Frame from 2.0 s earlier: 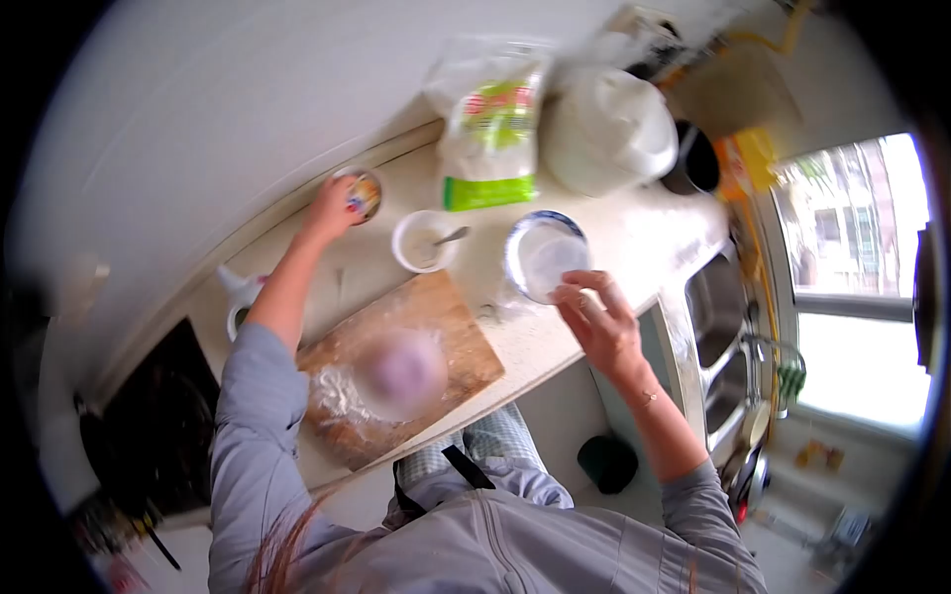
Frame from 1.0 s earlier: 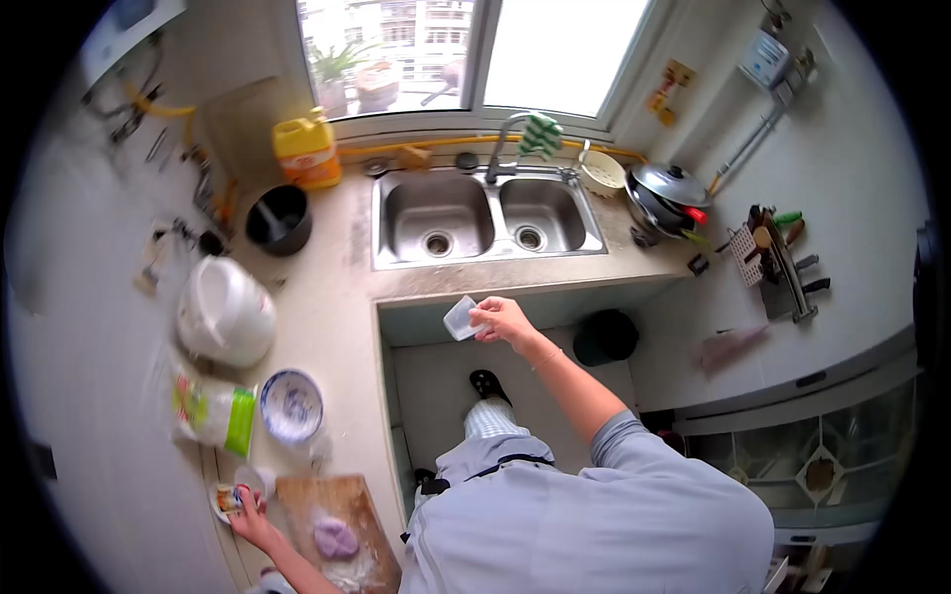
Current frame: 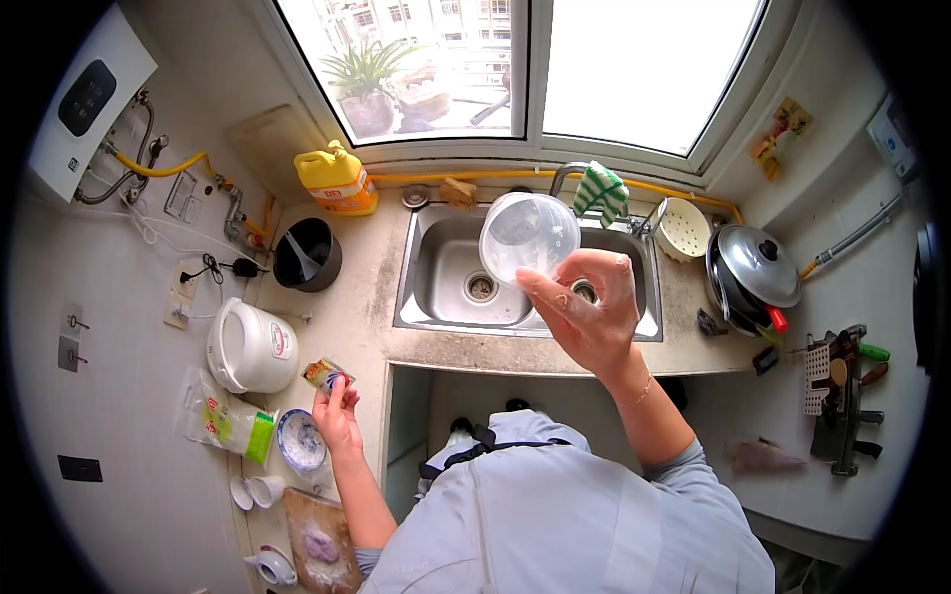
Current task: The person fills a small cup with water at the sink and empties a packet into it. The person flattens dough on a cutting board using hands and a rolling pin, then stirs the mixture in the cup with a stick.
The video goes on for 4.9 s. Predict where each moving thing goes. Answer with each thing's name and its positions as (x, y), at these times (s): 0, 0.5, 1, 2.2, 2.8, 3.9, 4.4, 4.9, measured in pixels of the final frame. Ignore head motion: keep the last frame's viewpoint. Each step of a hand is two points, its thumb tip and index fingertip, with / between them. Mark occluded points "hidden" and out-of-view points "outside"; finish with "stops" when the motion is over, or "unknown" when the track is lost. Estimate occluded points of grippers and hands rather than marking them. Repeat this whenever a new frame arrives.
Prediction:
small clear plastic cup: (529, 239) (540, 301) hidden (620, 253) (596, 262) (553, 252) (548, 280) (541, 315)
small yellow printed packet: (327, 376) (322, 386) (373, 359) (446, 336) (445, 347) (403, 355) (299, 369) (253, 458)
curved metal faucet with lever: (562, 177) (562, 177) (553, 199) stops
left hand: (336, 379)/(334, 377) (330, 388)/(328, 386) (385, 360)/(381, 360) (459, 336)/(453, 336) (457, 349)/(451, 348) (417, 356)/(414, 355) (303, 371)/(309, 360) (261, 458)/(268, 457)
right hand: (532, 283)/(526, 270) (554, 288)/(556, 284) (573, 236)/(570, 217) (616, 268)/(619, 268) (595, 270)/(597, 272) (547, 234)/(551, 229) (554, 295)/(552, 287) (552, 299)/(550, 298)

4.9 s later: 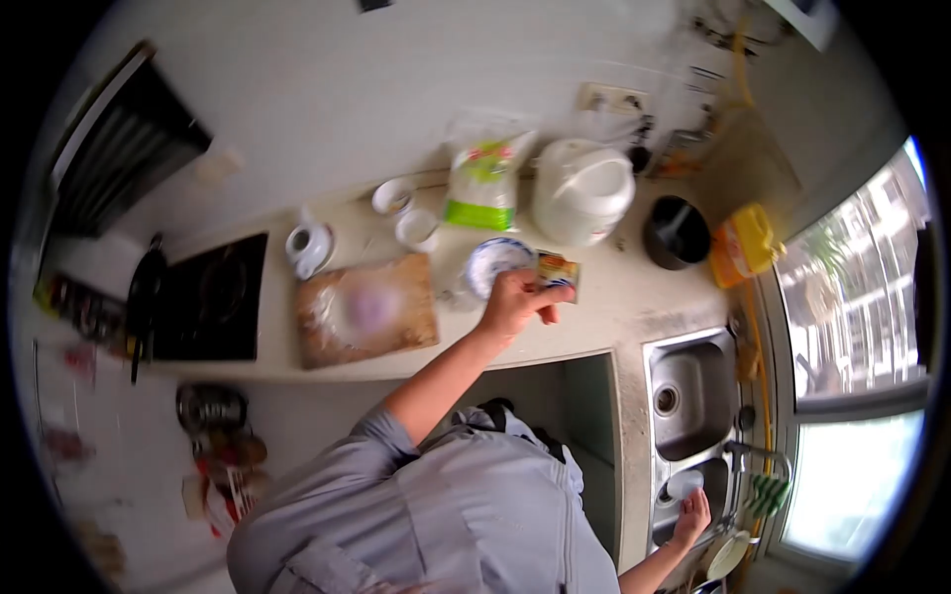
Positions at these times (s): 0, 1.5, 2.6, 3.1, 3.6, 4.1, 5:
small clear plastic cup: (685, 484) (697, 431) hidden hidden hidden hidden hidden
small yellow printed packet: (556, 275) (507, 307) (609, 308) (720, 329) (747, 333) (757, 341) (747, 344)
left hand: (569, 293)/(562, 295) (515, 312)/(519, 299) (599, 336)/(594, 343) (697, 349)/(696, 318) (734, 338)/(720, 329) (743, 355)/(731, 349) (733, 355)/(719, 350)
right hand: (702, 491)/(699, 487) (690, 442)/(693, 439) (610, 356)/(617, 333) (725, 350)/(729, 348) (738, 356)/(746, 351) (747, 367)/(746, 358) (743, 370)/(738, 355)

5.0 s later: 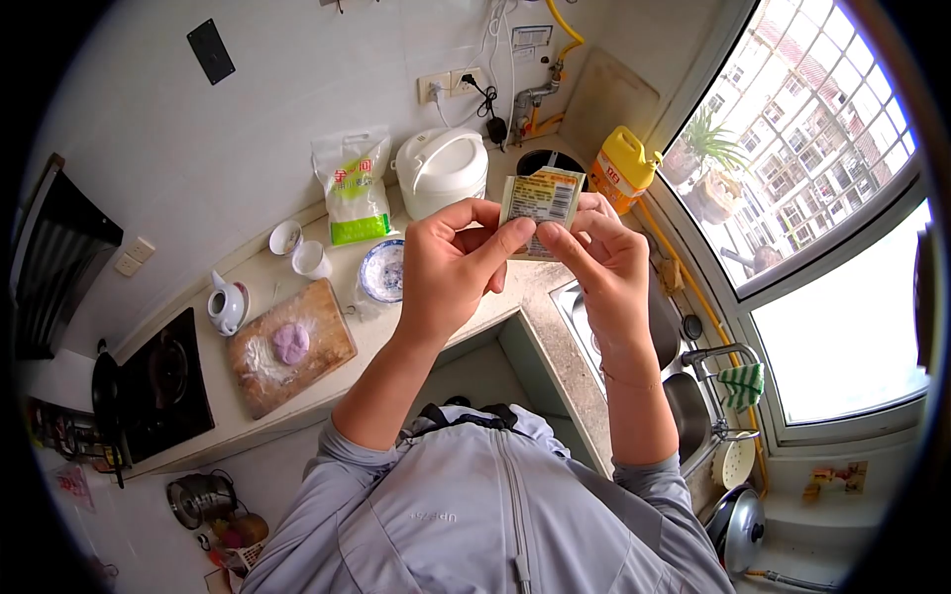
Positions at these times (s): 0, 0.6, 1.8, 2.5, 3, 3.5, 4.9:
small yellow printed packet: (541, 209) (548, 331) (498, 293) (491, 303) (482, 294) stops
left hand: (526, 224)/(517, 229) (541, 341)/(536, 333) (488, 307)/(486, 304) (484, 317)/(490, 318) (476, 311)/(485, 310) (473, 305)/(480, 303) (470, 301)/(478, 307)
right hand: (544, 233)/(541, 225) (556, 343)/(553, 325) (500, 315)/(501, 311) (494, 307)/(501, 311) (483, 293)/(490, 296) (475, 286)/(484, 291) (477, 282)/(483, 294)

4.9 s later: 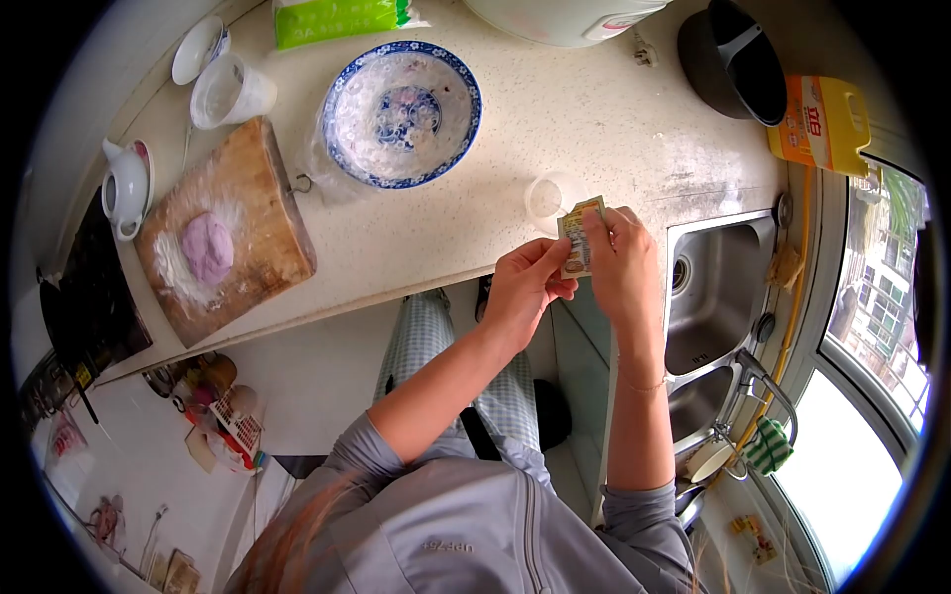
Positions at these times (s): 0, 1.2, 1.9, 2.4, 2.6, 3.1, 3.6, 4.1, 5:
small yellow printed packet: (581, 235) (575, 233) (573, 234) (577, 232) (576, 234) (570, 234) (578, 234) (580, 257) (815, 510)
left hand: (560, 237)/(571, 253) (560, 237)/(569, 256) (561, 235)/(570, 253) (564, 230)/(573, 250) (561, 232)/(570, 249) (551, 233)/(557, 257) (562, 252)/(561, 254) (561, 262)/(555, 251) (776, 540)/(783, 507)
right hand: (594, 214)/(593, 233) (590, 214)/(589, 233) (589, 217)/(585, 234) (593, 215)/(586, 234) (591, 215)/(588, 233) (584, 228)/(587, 233) (576, 266)/(575, 259) (578, 283)/(579, 264) (764, 550)/(796, 518)

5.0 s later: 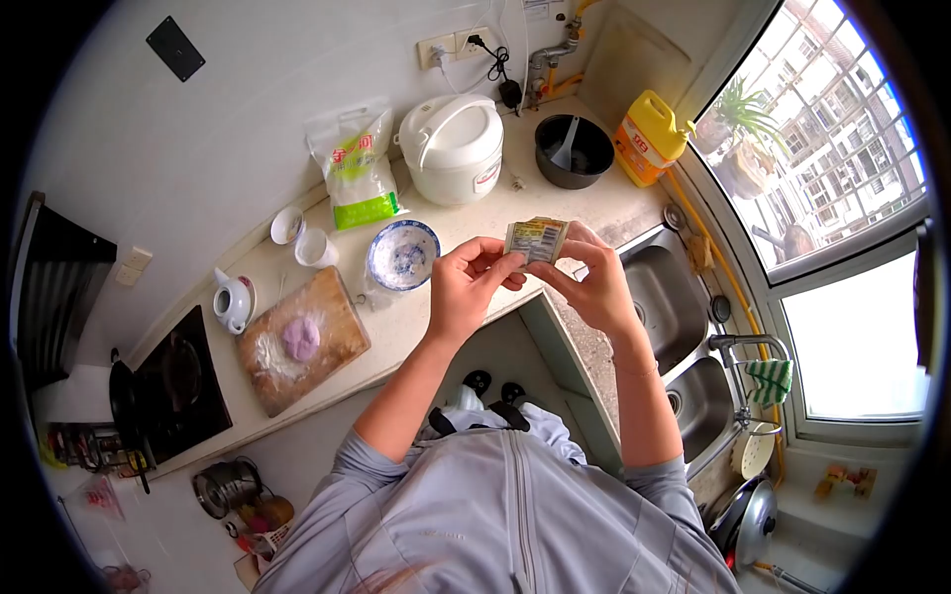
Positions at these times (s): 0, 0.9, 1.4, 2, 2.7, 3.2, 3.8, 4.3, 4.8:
small yellow printed packet: (535, 242) (500, 286) (494, 280) (501, 275) (495, 334) (512, 368) (504, 375) (501, 366) (509, 356)
left hand: (516, 257)/(518, 252) (495, 297)/(500, 307) (486, 290)/(492, 294) (492, 287)/(496, 295) (489, 348)/(487, 346) (508, 382)/(504, 385) (503, 395)/(499, 394) (503, 386)/(498, 394) (503, 379)/(502, 383)
right hand: (533, 271)/(539, 254) (505, 290)/(510, 296) (497, 278)/(503, 289) (502, 287)/(509, 297) (503, 342)/(496, 328) (521, 381)/(517, 369) (516, 392)/(514, 382) (514, 386)/(509, 376) (519, 380)/(515, 371)

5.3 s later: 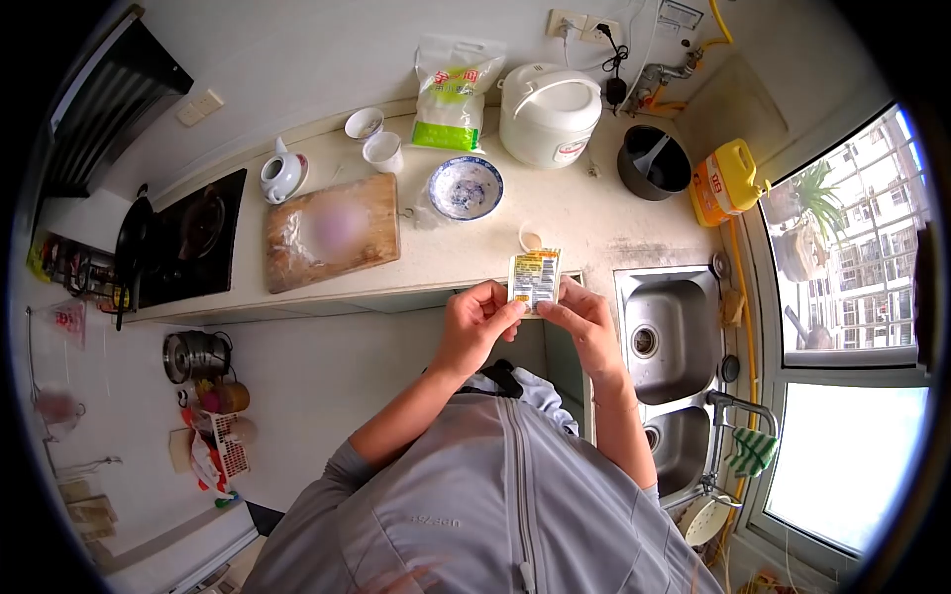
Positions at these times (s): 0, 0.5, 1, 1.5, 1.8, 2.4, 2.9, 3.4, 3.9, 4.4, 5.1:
small yellow printed packet: (533, 279) (545, 274) (549, 258) (541, 249) (542, 247) (545, 244) (563, 229) (551, 236) (478, 242) (506, 253) (538, 252)
left hand: (519, 305)/(516, 313) (526, 287)/(528, 296) (539, 250)/(540, 261) (528, 239)/(532, 249) (530, 238)/(534, 248) (534, 235)/(536, 246) (555, 237)/(549, 240) (532, 250)/(526, 239) (460, 257)/(457, 259) (493, 253)/(493, 261) (525, 248)/(528, 256)
right hand: (542, 306)/(537, 305) (551, 296)/(547, 298) (558, 256)/(561, 270) (553, 238)/(550, 253) (553, 235)/(554, 251) (556, 236)/(557, 251) (567, 234)/(567, 237) (544, 250)/(544, 238) (474, 255)/(477, 243) (509, 250)/(508, 266) (554, 242)/(550, 257)

